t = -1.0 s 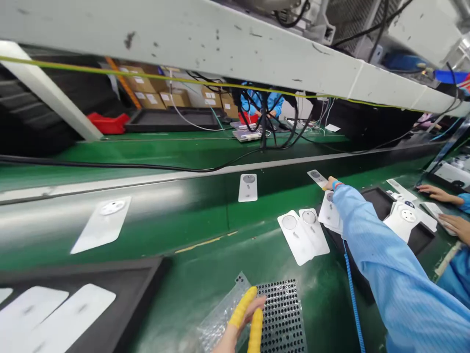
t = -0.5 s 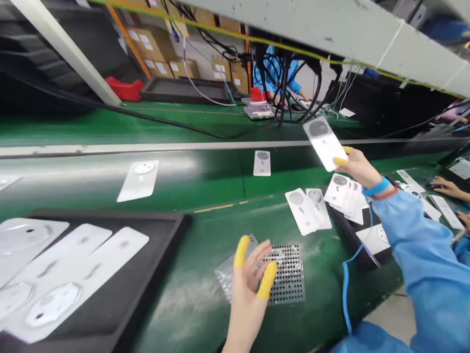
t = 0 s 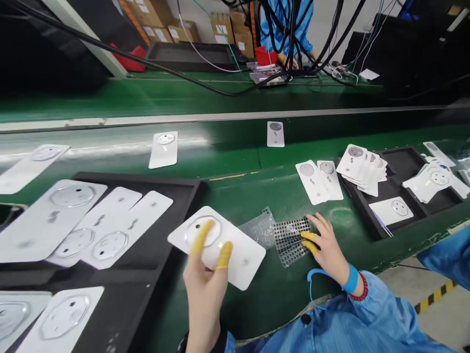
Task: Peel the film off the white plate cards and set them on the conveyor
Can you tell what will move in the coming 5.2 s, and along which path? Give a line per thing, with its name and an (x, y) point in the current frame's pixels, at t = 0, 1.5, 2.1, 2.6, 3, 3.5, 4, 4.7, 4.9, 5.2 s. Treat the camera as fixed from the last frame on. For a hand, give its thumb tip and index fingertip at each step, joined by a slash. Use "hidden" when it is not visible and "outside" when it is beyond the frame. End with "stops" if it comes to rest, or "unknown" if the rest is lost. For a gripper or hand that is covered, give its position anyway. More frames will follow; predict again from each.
white plate card: (217, 247) (272, 248) (291, 259) (296, 260) (249, 258) (291, 265) (290, 259) (276, 257) (288, 257) (296, 257)
clear sheet of black dot stickers: (293, 240) (288, 231) (294, 214) (294, 214) (296, 232) (292, 231) (288, 234) (298, 237) stops
left hand: (235, 241)/(219, 227) (275, 236)/(276, 235) (297, 263)/(266, 227) (299, 272)/(271, 232) (263, 246)/(228, 227) (295, 250)/(297, 250) (297, 246)/(294, 260) (278, 262)/(261, 239) unknown
right hand: (304, 239)/(299, 232) (305, 241)/(295, 243) (294, 247)/(289, 246) (295, 256)/(304, 225) (306, 233)/(304, 217) (306, 242)/(299, 236) (297, 246)/(292, 246) (306, 232)/(304, 232) (296, 244)/(293, 245) (293, 250)/(296, 251)

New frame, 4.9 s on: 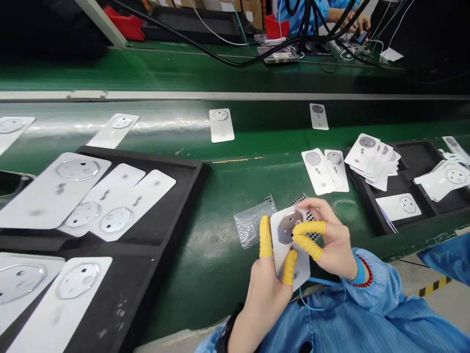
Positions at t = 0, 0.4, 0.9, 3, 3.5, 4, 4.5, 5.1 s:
white plate card: (291, 246) (298, 246) (306, 248) hidden hidden hidden hidden hidden
white plate card: (319, 116) (319, 116) (319, 116) hidden (339, 124) (332, 104) (224, 232) (284, 242)
clear sheet of black dot stickers: (305, 211) (305, 211) (305, 211) (305, 211) (305, 211) (305, 211) (299, 222) (287, 226)
right hand: (299, 234)/(297, 234) (296, 239)/(299, 240) (298, 239)/(310, 218) unknown

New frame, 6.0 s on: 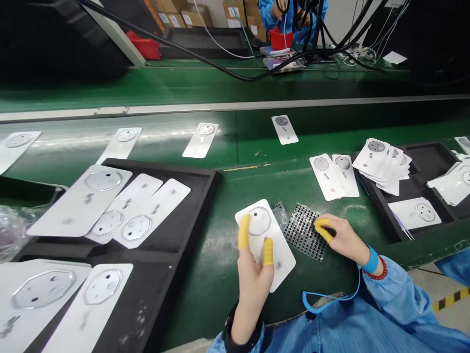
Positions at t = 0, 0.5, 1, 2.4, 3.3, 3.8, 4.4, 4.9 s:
white plate card: (265, 243) (299, 248) (303, 248) (307, 266) (307, 270) (296, 269) (300, 257) (300, 252)
clear sheet of black dot stickers: (306, 231) (302, 218) (302, 218) (302, 218) (302, 218) (302, 218) (309, 234) (300, 228)
left hand: (274, 240)/(260, 223) (300, 261)/(271, 229) (303, 265)/(282, 237) (308, 262)/(284, 222) (304, 267)/(286, 227) (295, 247)/(289, 241) (300, 236)/(299, 250) unknown
right hand: (318, 228)/(314, 230) (305, 243)/(303, 245) (304, 252)/(317, 231) (306, 255)/(320, 224) (307, 251)/(319, 224) (315, 240)/(312, 209) (332, 227)/(323, 221) (297, 237)/(297, 239)

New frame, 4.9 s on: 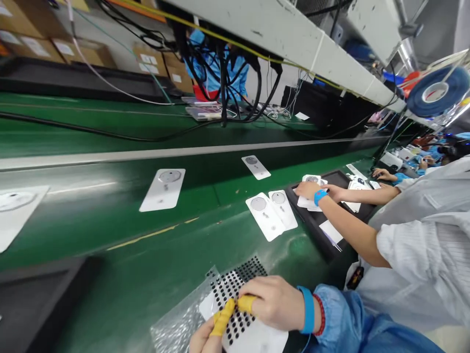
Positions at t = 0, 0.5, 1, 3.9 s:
white plate card: (244, 330) (245, 323) (247, 331) outside
white plate card: (256, 167) (256, 167) (256, 167) (270, 168)
clear sheet of black dot stickers: (240, 294) (244, 290) (246, 290) (254, 274)
right hand: (239, 308)/(240, 310) (240, 312)/(238, 315) (245, 309)/(245, 309) (285, 179)/(286, 174)

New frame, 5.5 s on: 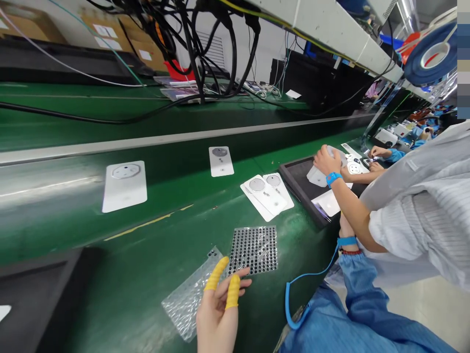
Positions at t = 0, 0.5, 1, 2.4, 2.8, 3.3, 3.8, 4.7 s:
white plate card: (221, 161) (221, 161) (221, 161) (163, 308) (243, 291) (248, 292) (247, 290) (252, 283)
clear sheet of black dot stickers: (253, 249) (253, 249) (253, 249) (249, 251) (231, 270) (236, 271) (237, 268) (221, 253)
left hand: (236, 277)/(237, 271) (239, 279)/(239, 272) (238, 284)/(241, 276) (172, 305)/(97, 312) (236, 278)/(242, 287) (246, 284)/(243, 286) (233, 277)/(244, 290) (245, 303)/(224, 278)

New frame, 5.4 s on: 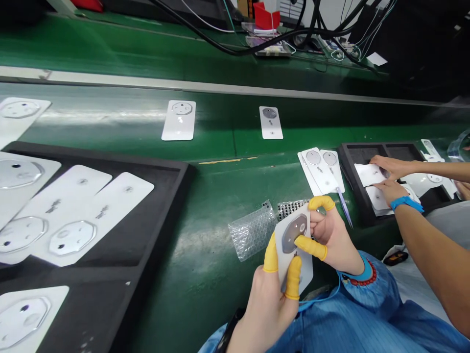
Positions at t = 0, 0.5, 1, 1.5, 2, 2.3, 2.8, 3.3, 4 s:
white plate card: (295, 248) (300, 264) (299, 264) (296, 267) (291, 268) (291, 267) (290, 271) (236, 264) (288, 250)
clear sheet of black dot stickers: (292, 211) (292, 211) (292, 211) (292, 211) (292, 211) (292, 211) (292, 211) (298, 222) (288, 219)
left hand: (292, 269)/(283, 232) (298, 274)/(275, 230) (297, 274)/(279, 233) (292, 262)/(282, 225) (288, 254)/(276, 221) (288, 257)/(280, 220) (291, 255)/(282, 224) (236, 236)/(217, 228) (293, 232)/(288, 244)
right hand: (297, 247)/(311, 212) (304, 257)/(313, 211) (295, 253)/(308, 209) (291, 253)/(301, 211) (294, 239)/(296, 204) (292, 242)/(293, 204) (292, 245)/(287, 209) (301, 239)/(297, 220) (299, 239)/(293, 231)

